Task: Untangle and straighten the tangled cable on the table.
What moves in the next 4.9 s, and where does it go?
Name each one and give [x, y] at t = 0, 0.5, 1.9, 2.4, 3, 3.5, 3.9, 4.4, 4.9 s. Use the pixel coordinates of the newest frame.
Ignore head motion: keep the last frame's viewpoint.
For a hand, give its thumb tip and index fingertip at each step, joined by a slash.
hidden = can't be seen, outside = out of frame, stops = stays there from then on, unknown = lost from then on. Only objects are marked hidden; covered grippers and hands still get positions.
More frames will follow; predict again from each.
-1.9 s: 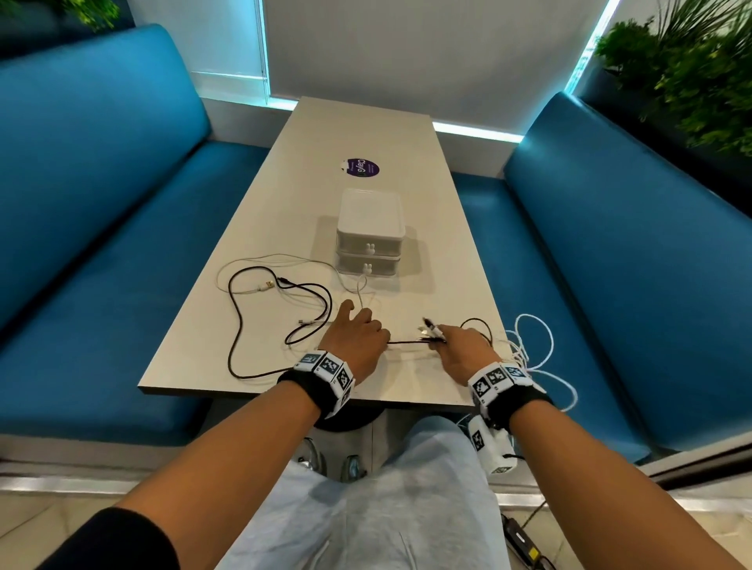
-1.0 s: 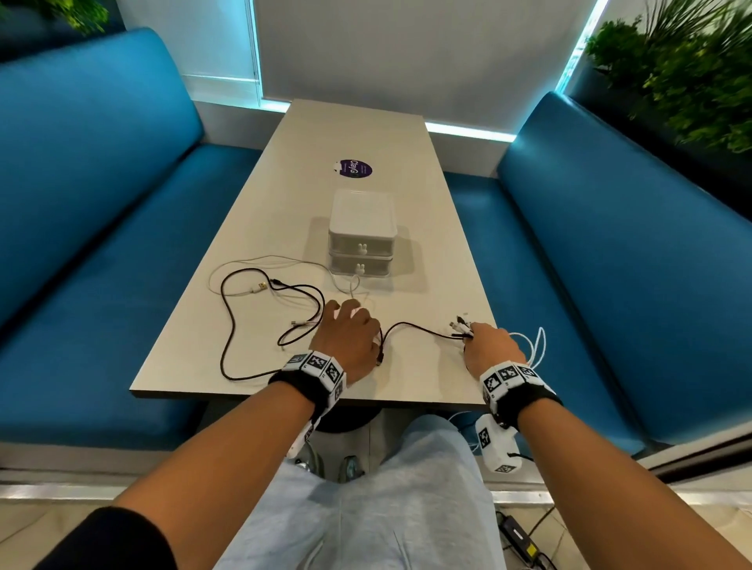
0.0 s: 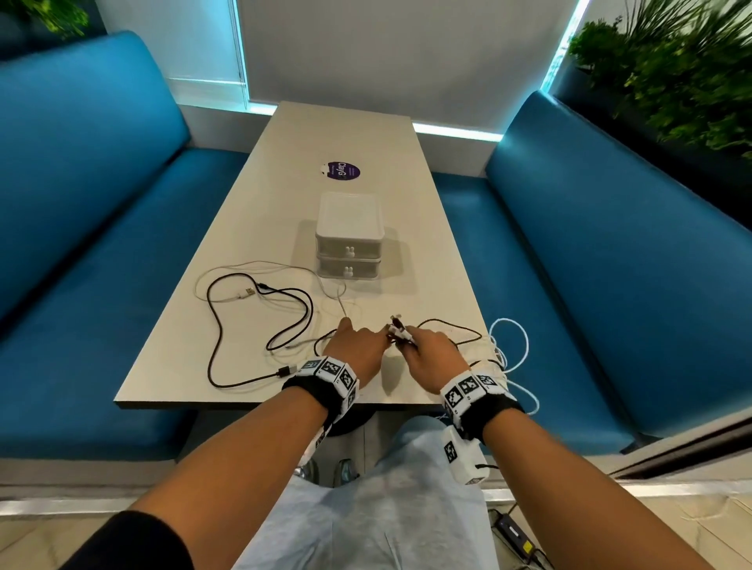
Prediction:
bundle of black and white cables: [417, 338] [457, 335] [420, 349] [483, 319] [413, 338] [416, 328] [415, 331] [414, 327] [414, 320]
thin white cable: [277, 266] [277, 266] [277, 266] [277, 266] [277, 266] [299, 278] [297, 272] [296, 274] [301, 286]
left hand: [368, 344]/[384, 338] [377, 330]/[374, 340] [379, 356]/[376, 352] [363, 341]/[367, 335] [309, 343]/[315, 332] [362, 350]/[381, 355] [361, 345]/[374, 345] [376, 335]/[371, 347] [391, 347]/[388, 360]
right hand: [401, 341]/[400, 341] [453, 336]/[454, 340] [401, 355]/[403, 354] [480, 318]/[483, 333] [404, 345]/[402, 352] [406, 331]/[398, 348] [408, 335]/[398, 350] [403, 331]/[392, 343] [394, 324]/[390, 326]

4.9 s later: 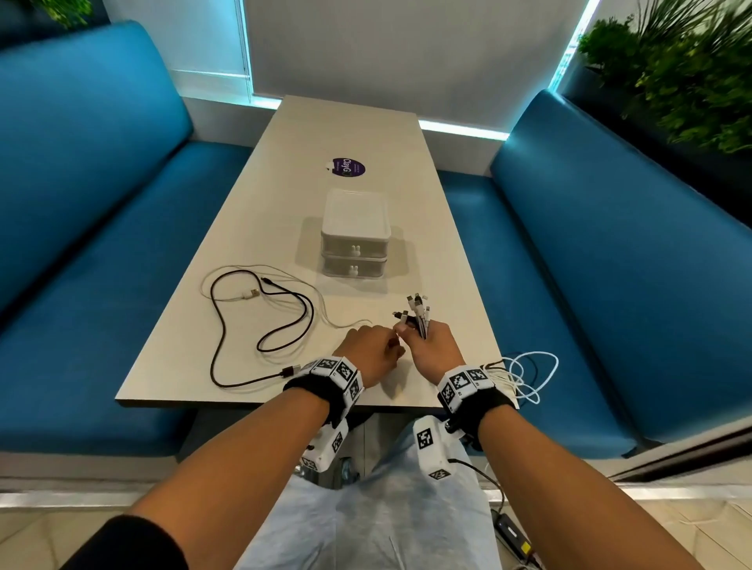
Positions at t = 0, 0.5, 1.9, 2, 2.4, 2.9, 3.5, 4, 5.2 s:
bundle of black and white cables: [421, 322] [431, 312] [407, 322] [407, 327] [450, 331] [414, 319] [444, 325] [397, 325] [435, 339]
thin white cable: [308, 286] [313, 319] [326, 316] [326, 315] [380, 330] [393, 334] [393, 332] [403, 333] [505, 359]
left hand: [397, 348]/[393, 362] [377, 331]/[378, 340] [391, 331]/[394, 324] [392, 330]/[390, 327] [340, 328]/[346, 331] [382, 335]/[374, 338] [352, 325]/[346, 331] [378, 332]/[376, 327] [361, 333]/[366, 331]
right hand: [400, 325]/[396, 327] [430, 324]/[424, 325] [402, 329]/[395, 331] [402, 336]/[393, 340] [447, 338]/[450, 340] [407, 324]/[404, 329] [441, 331]/[444, 336] [392, 329]/[390, 333] [440, 349]/[438, 347]

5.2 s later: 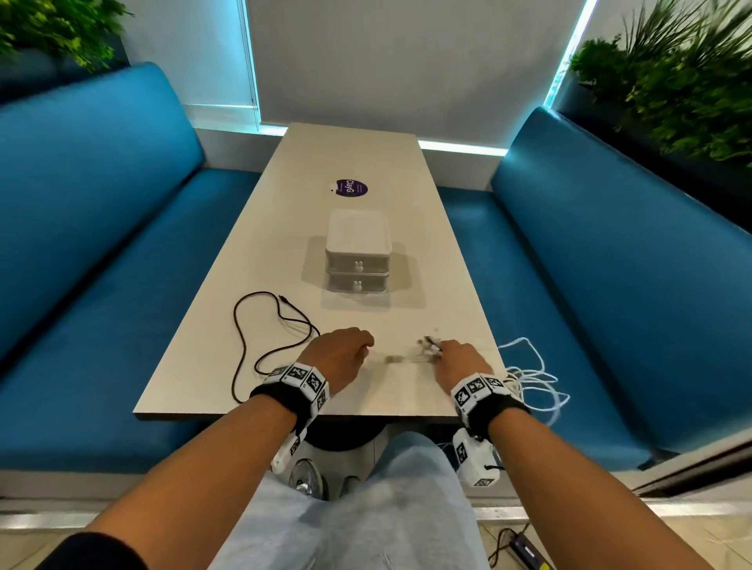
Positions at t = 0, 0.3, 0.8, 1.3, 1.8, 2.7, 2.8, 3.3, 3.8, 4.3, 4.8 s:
bundle of black and white cables: [437, 349] [480, 326] [420, 339] [405, 330] [422, 318] [401, 301] [383, 315] [436, 326] [420, 306] [409, 342] [433, 324]
black cable: [266, 336] [266, 336] [245, 330] [248, 320] [310, 329] [316, 352] [316, 351] [314, 326] [336, 326] [338, 319] [379, 344]
left hand: [365, 345]/[370, 343] [330, 332]/[340, 326] [316, 341]/[301, 336] [291, 337]/[291, 334] [376, 339]/[374, 342] [373, 356]/[362, 358] [365, 355]/[362, 351] [331, 346]/[347, 348] [357, 360]/[356, 361] [385, 345]/[370, 341] [368, 350]/[363, 354]
right hand: [442, 359]/[441, 358] [481, 337]/[478, 336] [417, 346]/[415, 351] [400, 336]/[394, 349] [402, 318]/[408, 341] [392, 310]/[391, 325] [375, 326]/[379, 339] [447, 337]/[445, 337] [415, 315]/[419, 310] [404, 348]/[406, 350] [426, 328]/[425, 333]

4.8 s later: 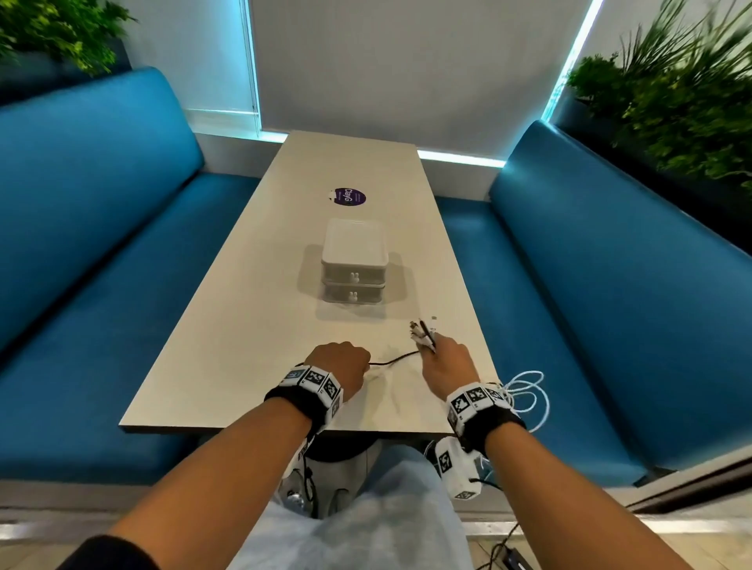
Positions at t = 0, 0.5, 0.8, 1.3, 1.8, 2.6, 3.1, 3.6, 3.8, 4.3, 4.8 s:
bundle of black and white cables: [428, 338] [417, 347] [429, 341] [396, 342] [425, 340] [404, 350] [428, 338] [401, 348] [414, 353] [386, 364] [379, 335]
black cable: [371, 364] [371, 350] [373, 352] [373, 345] [379, 345] [376, 352] [390, 352] [390, 350] [389, 352] [466, 359] [456, 353]
left hand: [362, 363]/[357, 367] [357, 347]/[358, 347] [338, 347]/[348, 344] [366, 345]/[357, 343] [347, 348]/[349, 349] [344, 352]/[350, 362] [349, 353]/[351, 360] [361, 343]/[353, 353] [350, 346]/[346, 359] [363, 368]/[367, 369] [392, 325]/[390, 314]
right hand: [420, 342]/[420, 347] [412, 354]/[416, 356] [424, 345]/[427, 347] [387, 353]/[385, 357] [424, 347]/[428, 349] [406, 355]/[404, 356] [430, 347]/[429, 343] [405, 357]/[402, 351] [421, 361]/[416, 358] [387, 371]/[384, 367] [378, 347]/[374, 346]

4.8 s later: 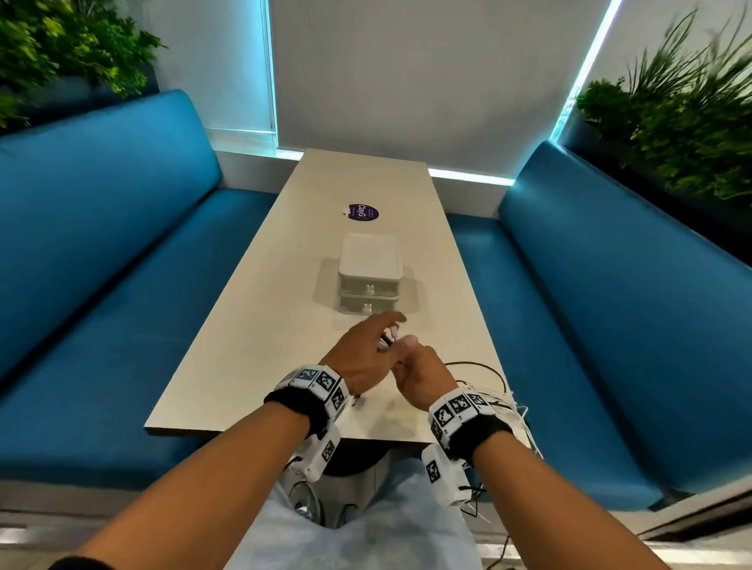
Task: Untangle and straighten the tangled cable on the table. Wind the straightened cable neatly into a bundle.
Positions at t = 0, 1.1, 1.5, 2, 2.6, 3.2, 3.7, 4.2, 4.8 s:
bundle of black and white cables: [395, 346] [382, 380] [380, 394] [378, 389] [382, 352] [377, 353] [371, 344] [387, 374] [377, 317]
black cable: [470, 364] [432, 364] [423, 362] [423, 361] [441, 367] [439, 367] hidden hidden hidden
left hand: [408, 335]/[406, 325] [363, 340]/[348, 365] [374, 368]/[351, 382] [367, 363]/[349, 380] [354, 320]/[341, 322] [375, 326]/[363, 368] [354, 300]/[363, 318] [368, 361]/[352, 337] [321, 278]/[316, 277]
right hand: [394, 357]/[389, 356] [363, 382]/[368, 396] [359, 397]/[355, 407] [360, 388]/[359, 403] [378, 358]/[383, 368] [376, 368]/[375, 362] [369, 364]/[362, 351] [406, 384]/[413, 383] [386, 365]/[391, 365]

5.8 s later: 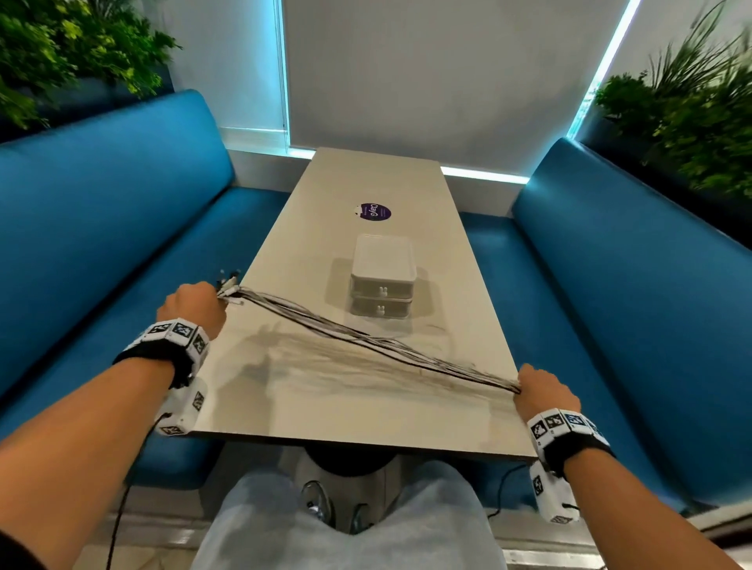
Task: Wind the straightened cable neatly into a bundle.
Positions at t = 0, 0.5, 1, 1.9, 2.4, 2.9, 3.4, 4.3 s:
bundle of black and white cables: [370, 341] [368, 360] [362, 365] [366, 364] [368, 374] [379, 372] [389, 373] [398, 376]
left hand: [216, 304]/[207, 313] [238, 341]/[233, 348] [236, 359]/[235, 367] [237, 360]/[237, 367] [238, 361]/[238, 366] stops
right hand: [525, 391]/[525, 383] [460, 420]/[471, 366] [474, 391]/[471, 380] [484, 359]/[471, 342] [474, 395]/[494, 399] [534, 384]/[535, 378] [535, 393]/[544, 395] [563, 436]/[570, 427]

